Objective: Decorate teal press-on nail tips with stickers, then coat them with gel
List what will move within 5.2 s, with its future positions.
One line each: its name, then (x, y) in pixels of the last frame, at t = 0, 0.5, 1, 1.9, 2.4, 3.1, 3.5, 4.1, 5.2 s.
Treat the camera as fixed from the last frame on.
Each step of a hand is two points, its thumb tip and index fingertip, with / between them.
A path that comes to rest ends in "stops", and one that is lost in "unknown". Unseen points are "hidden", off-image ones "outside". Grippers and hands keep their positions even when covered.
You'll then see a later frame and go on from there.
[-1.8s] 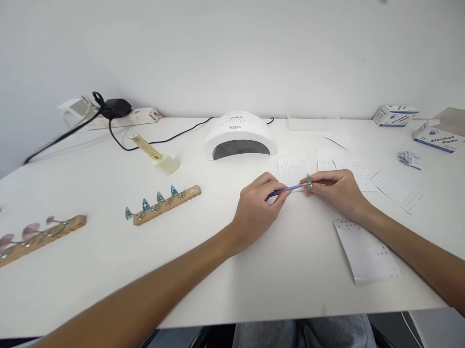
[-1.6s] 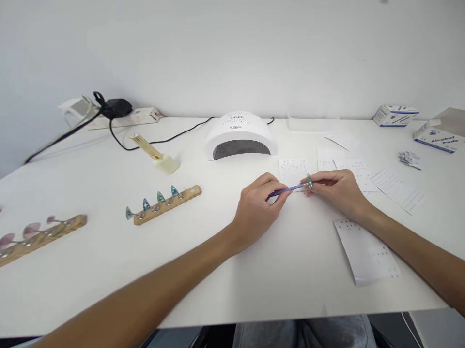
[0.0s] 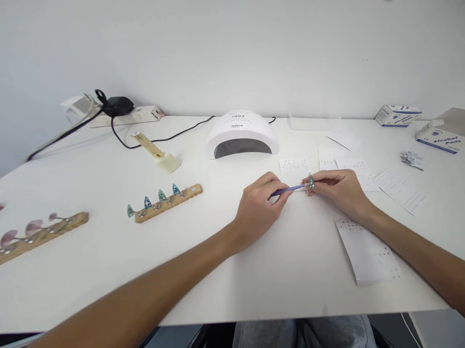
purple tweezers: (287, 189) (287, 190) (287, 190) (286, 190) (287, 191) (258, 158) (266, 167) (271, 173) (260, 168)
teal press-on nail tip: (312, 182) (311, 182) (311, 181) (311, 181) (312, 181) (297, 203) (296, 206) stops
left hand: (289, 189)/(290, 194) (288, 190)/(290, 194) (288, 190)/(290, 195) (288, 190)/(290, 194) (289, 192)/(291, 196) (278, 151)/(265, 157) (283, 165)/(267, 167) (285, 174)/(270, 181) (277, 164)/(263, 173)
right hand: (305, 184)/(304, 182) (306, 184)/(304, 183) (307, 184)/(304, 182) (308, 183)/(303, 183) (307, 182)/(304, 183) (295, 206)/(293, 206) (293, 210)/(293, 212) stops

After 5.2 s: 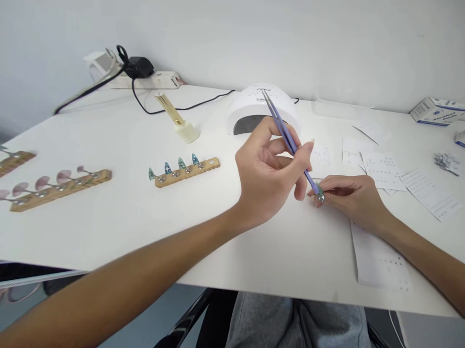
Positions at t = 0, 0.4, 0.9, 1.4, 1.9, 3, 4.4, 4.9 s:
purple tweezers: (292, 145) (298, 152) (298, 154) (294, 150) (280, 136) (283, 139) (301, 142) (302, 145)
teal press-on nail tip: (320, 195) (318, 196) (318, 199) (317, 193) (323, 197) (307, 210) stops
left hand: (312, 142)/(296, 151) (323, 157)/(305, 166) (319, 159)/(305, 165) (319, 151)/(299, 159) (305, 132)/(283, 140) (303, 139)/(287, 143) (308, 148)/(307, 153) (308, 153)/(306, 154)
right hand: (313, 196)/(313, 197) (312, 199)/(314, 203) (314, 200)/(315, 203) (314, 200)/(314, 202) (317, 197)/(316, 194) (301, 212)/(302, 218) (394, 150)/(388, 153) (373, 168)/(386, 153)

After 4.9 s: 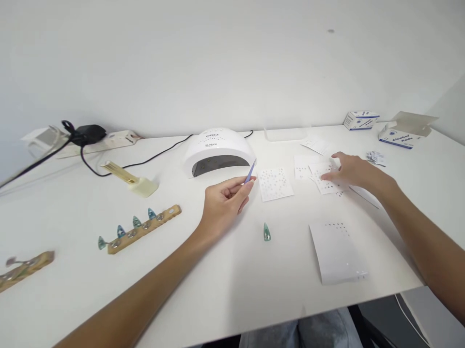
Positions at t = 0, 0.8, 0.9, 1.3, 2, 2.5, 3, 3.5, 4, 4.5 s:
purple tweezers: (249, 175) (246, 174) (245, 174) (257, 198) (259, 199) (260, 199) (259, 200) (259, 199) (247, 181) (224, 220)
white nail sticker sheet: (326, 175) (306, 167) (292, 179) (284, 194) (285, 195) (286, 197) (287, 196) (287, 196) (286, 186) (286, 186)
left hand: (254, 182)/(257, 181) (248, 178)/(256, 183) (247, 178)/(256, 180) (260, 196)/(258, 208) (259, 199)/(250, 217) (259, 198)/(252, 217) (261, 197)/(257, 216) (261, 197)/(261, 209) (250, 184)/(255, 185) (246, 215)/(246, 221)
right hand: (323, 175)/(332, 158) (307, 158)/(309, 160) (294, 172)/(294, 166) (282, 189)/(287, 193) (281, 190)/(293, 196) (282, 193)/(295, 197) (281, 190)/(295, 198) (281, 188)/(292, 198) (296, 185)/(295, 173) (267, 239)/(262, 233)

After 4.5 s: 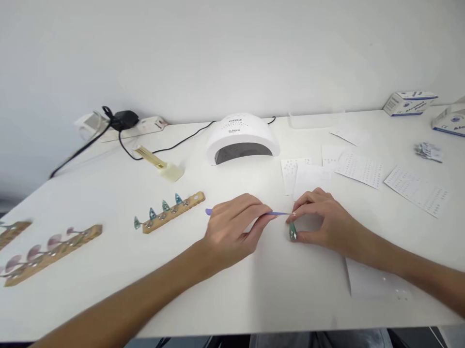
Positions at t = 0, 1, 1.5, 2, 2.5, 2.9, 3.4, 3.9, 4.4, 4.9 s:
teal press-on nail tip: (293, 231) (292, 218) stops
right hand: (292, 235)/(288, 228) (294, 219)/(290, 225) stops

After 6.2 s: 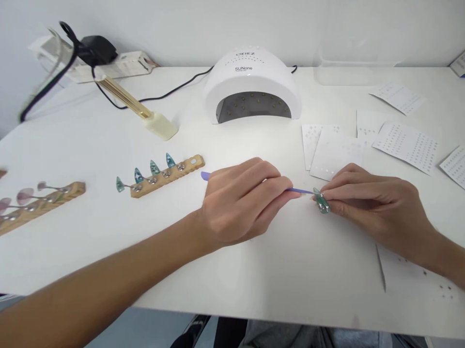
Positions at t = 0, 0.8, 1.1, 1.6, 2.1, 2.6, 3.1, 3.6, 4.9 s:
purple tweezers: (259, 185) (258, 187) (255, 187) (254, 188) (253, 187) (253, 187) (252, 189) (251, 195) (310, 140)
left hand: (295, 188)/(289, 194) (296, 191)/(287, 199) (294, 194)/(285, 199) (294, 194)/(283, 198) (293, 192)/(283, 196) (292, 194)/(285, 200) (290, 196)/(281, 202) (287, 202)/(273, 218) (338, 86)/(308, 136)
right hand: (323, 203)/(312, 211) (325, 204)/(313, 211) (325, 202)/(313, 211) (325, 203)/(313, 210) (325, 203)/(313, 212) (325, 203)/(314, 212) (325, 203)/(311, 212) (324, 205)/(313, 213) (329, 197)/(321, 201)

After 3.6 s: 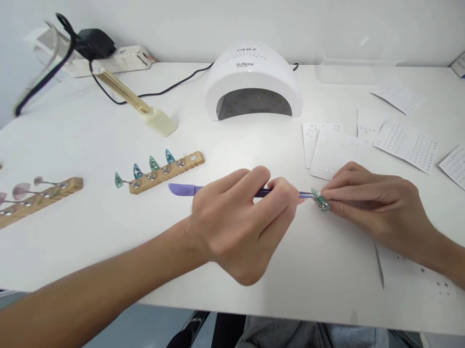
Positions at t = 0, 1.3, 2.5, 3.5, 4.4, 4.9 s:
purple tweezers: (251, 192) (312, 137) (316, 118) hidden hidden hidden
teal press-on nail tip: (320, 200) (328, 193) (328, 197) (338, 199) (339, 198) (333, 196)
left hand: (287, 199)/(273, 216) (342, 83)/(310, 133) (346, 128)/(337, 139) unknown
right hand: (324, 204)/(313, 211) (329, 196)/(321, 200) (328, 199)/(322, 201) (339, 196)/(335, 197) stops

